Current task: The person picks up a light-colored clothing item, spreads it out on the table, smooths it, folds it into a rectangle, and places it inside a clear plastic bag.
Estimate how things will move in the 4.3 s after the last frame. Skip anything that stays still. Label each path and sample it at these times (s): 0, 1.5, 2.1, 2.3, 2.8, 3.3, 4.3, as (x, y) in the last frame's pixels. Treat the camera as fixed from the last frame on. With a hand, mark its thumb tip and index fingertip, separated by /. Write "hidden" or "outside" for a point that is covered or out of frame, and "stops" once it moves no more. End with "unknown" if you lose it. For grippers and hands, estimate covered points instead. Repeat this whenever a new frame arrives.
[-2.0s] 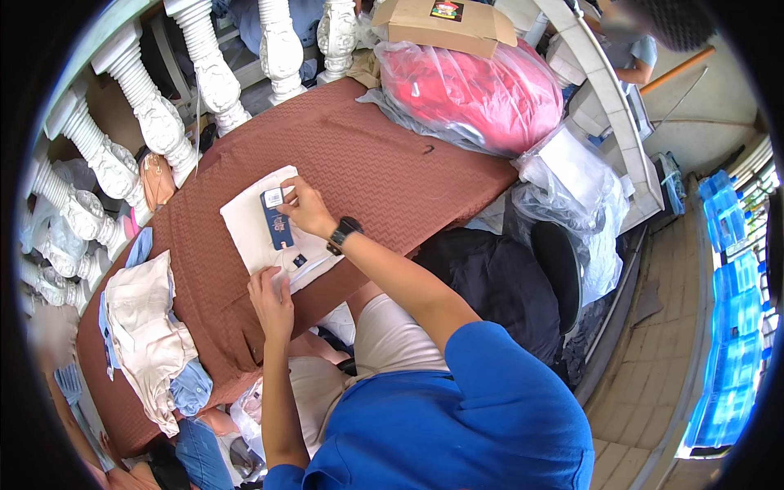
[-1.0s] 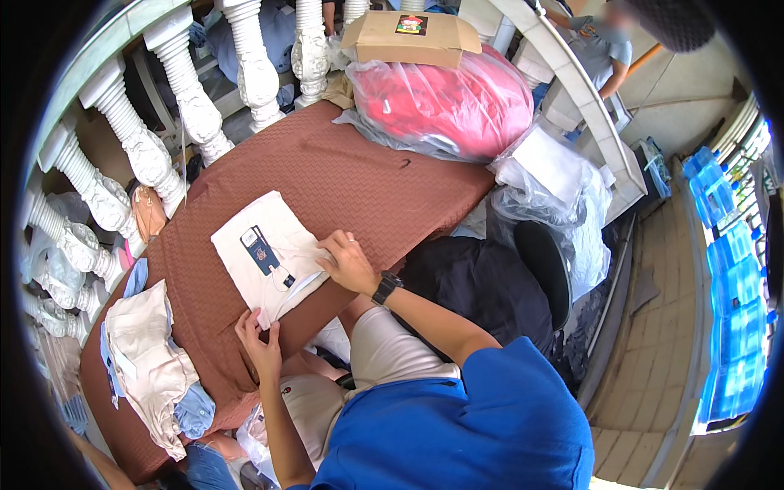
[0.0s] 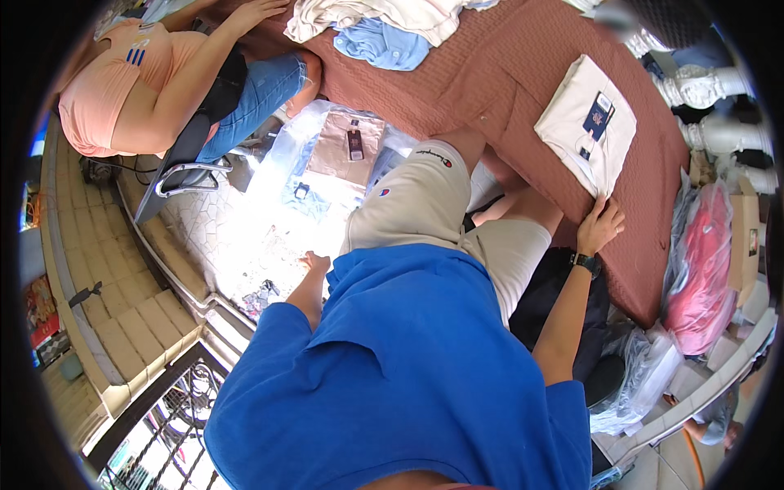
left hand: (330, 256)/(309, 250) (330, 153)/(325, 153) (538, 116)/(547, 96) (526, 120)/(536, 101) (537, 120)/(542, 108) (552, 119)/(569, 111) (586, 106)/(579, 88)
right hand: (600, 196)/(609, 197) (594, 184)/(605, 189) (591, 169)/(603, 167) (591, 170)/(596, 165) (596, 173)/(606, 166) (585, 150)/(590, 144) (589, 152)/(592, 147)

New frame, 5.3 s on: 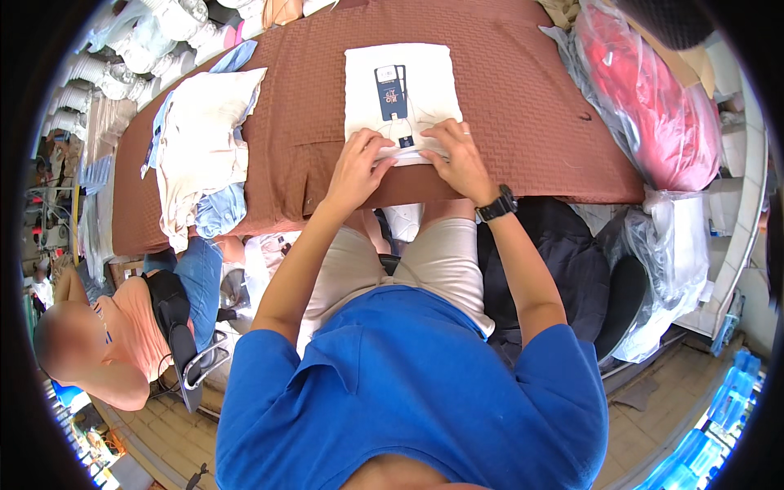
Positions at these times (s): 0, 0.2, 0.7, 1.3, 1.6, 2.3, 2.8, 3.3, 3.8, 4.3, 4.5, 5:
clear plastic bag: hidden hidden hidden hidden hidden hidden (693, 238) (684, 234) (677, 224) (475, 86) (396, 100) (385, 112)
left hand: (390, 161)/(386, 147) (396, 160)/(391, 153) (395, 119)/(392, 103) (409, 113)/(406, 88) (406, 113)/(400, 91) (401, 109)/(404, 85) (395, 105)/(394, 78) (391, 106)/(391, 83) (383, 126)/(379, 101) (349, 130)/(355, 112) (317, 142)/(316, 130) (336, 130)/(319, 126)
right hand: (429, 150)/(430, 140) (427, 152)/(425, 150) (426, 108)/(427, 89) (402, 74)/(400, 51) (395, 81)/(392, 59) (655, 223)/(683, 217) (663, 236)/(672, 233) (666, 237)/(673, 235) (690, 226)/(694, 225) (399, 99)/(398, 94) (344, 127)/(337, 122) (363, 134)/(354, 118)

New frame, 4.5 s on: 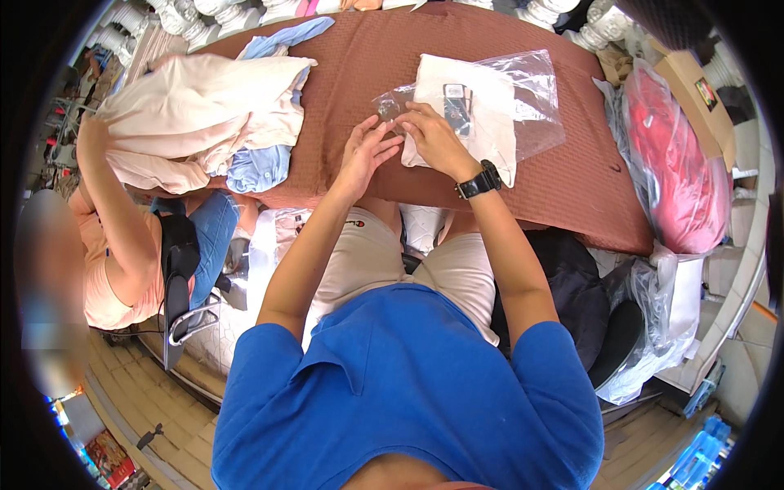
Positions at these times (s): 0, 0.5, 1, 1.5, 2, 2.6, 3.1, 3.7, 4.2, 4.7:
folded cream shirt with navy tag: (463, 118) (463, 118) (463, 118) (463, 118) (463, 118) (463, 118) (460, 120) (464, 141) (465, 149) (461, 153)
clear plastic bag: (484, 108) (469, 116) (475, 91) (463, 95) outside (478, 24) (471, 52) stops
left hand: (382, 127)/(377, 117) (398, 122)/(380, 114) (409, 59)/(405, 45) (409, 57)/(420, 48) outside (432, 79)/(434, 52) (420, 152)/(401, 140) (435, 176)/(413, 164) (426, 145)/(419, 128) (429, 87)/(451, 86)
right hand: (410, 121)/(403, 114) (428, 132)/(424, 114) (453, 33)/(446, 16) (436, 38)/(429, 30) outside (502, 80)/(511, 71) (497, 157)/(510, 168) (505, 181)/(516, 188) (480, 213)/(495, 205) (489, 121)/(507, 128)

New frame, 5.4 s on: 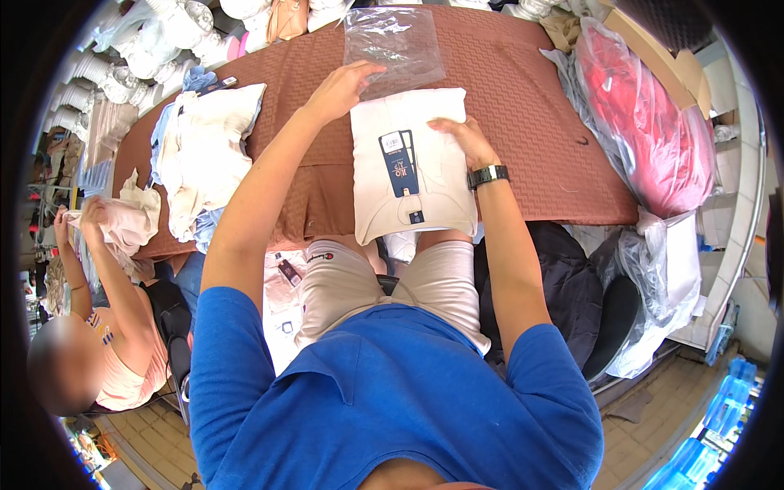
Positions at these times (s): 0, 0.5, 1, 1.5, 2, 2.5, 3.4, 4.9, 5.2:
clear plastic bag: (393, 53) (388, 65) (387, 65) (378, 65) (374, 67) (379, 66) (368, 68) (389, 80) (384, 83)
left hand: (356, 89)/(384, 69) (377, 125)/(406, 103) (424, 125)/(439, 115) (432, 114)/(446, 94) (444, 111)/(464, 95) (436, 115)/(459, 96) (434, 113)/(453, 98) (424, 147)/(446, 133) (366, 137)/(350, 124)
right hand: (433, 124)/(431, 118) (448, 121)/(444, 111) (455, 101)/(438, 100) (450, 101)/(434, 98) (441, 100)/(432, 94) (445, 105)/(434, 95) (436, 106)/(426, 97) (439, 130)/(437, 123) (443, 150)/(455, 148)

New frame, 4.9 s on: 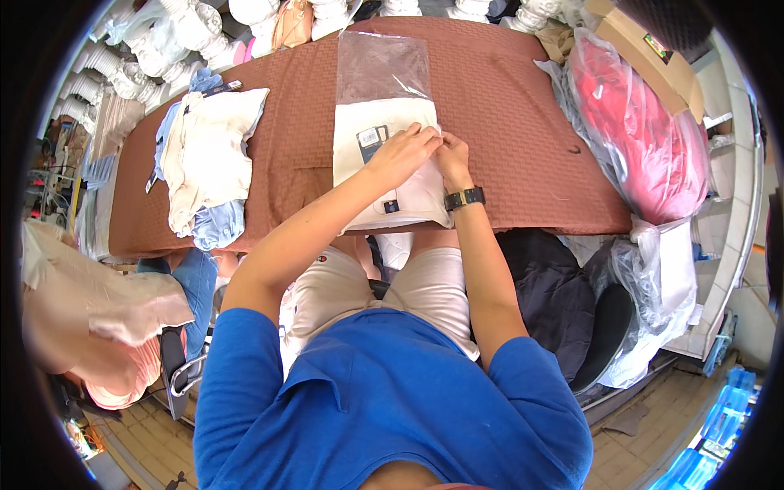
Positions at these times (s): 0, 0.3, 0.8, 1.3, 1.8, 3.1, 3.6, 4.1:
folded cream shirt with navy tag: (390, 163) (390, 165) (387, 164) (391, 162) (375, 159) (369, 150) (377, 138) (382, 120)
clear plastic bag: (383, 88) (378, 90) (378, 90) (378, 90) (378, 90) (390, 87) (395, 89) (399, 89)
left hand: (416, 154)/(438, 140) (360, 143)/(345, 130) (357, 191)/(355, 190) (371, 189)/(381, 187) (363, 201)/(367, 184) (373, 180)/(373, 167) (384, 163)/(380, 147) (385, 147)/(378, 128)
right hand: (432, 138)/(430, 131) (435, 157)/(448, 156) (427, 189)/(435, 188) (450, 192)/(436, 184) (402, 189)/(400, 177) (405, 141)/(388, 125) (407, 141)/(385, 121) (394, 142)/(379, 119)

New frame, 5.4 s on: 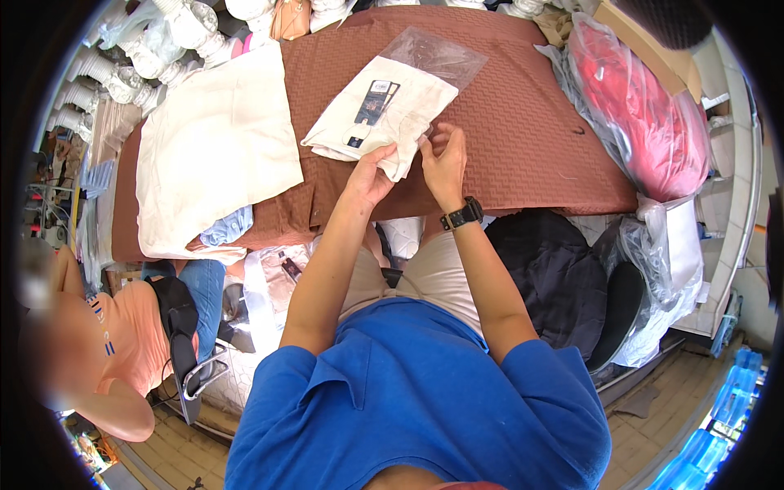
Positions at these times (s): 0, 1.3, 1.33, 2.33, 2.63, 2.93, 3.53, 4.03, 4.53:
folded cream shirt with navy tag: (382, 114) (391, 110) (391, 110) (392, 105) (392, 99) (400, 100) (421, 123) (392, 82) (407, 119)
clear plastic bag: (416, 81) (424, 85) (424, 85) (417, 84) (409, 88) (405, 93) (407, 126) (381, 82) (409, 139)
left hand: (395, 142)/(404, 134) (370, 137)/(369, 127) (371, 137)/(370, 127) (380, 127)/(377, 113) (384, 125)/(376, 109) (385, 122)/(379, 106) (398, 136)/(394, 119) (420, 93)/(409, 64) (421, 171)/(421, 135)
right hand: (427, 139)/(433, 130) (411, 138)/(391, 115) (411, 136)/(393, 116) (390, 112)/(387, 109) (381, 132)/(371, 119) (375, 146)/(365, 128) (368, 187)/(353, 165) (374, 169)/(379, 134) (398, 241)/(401, 234)

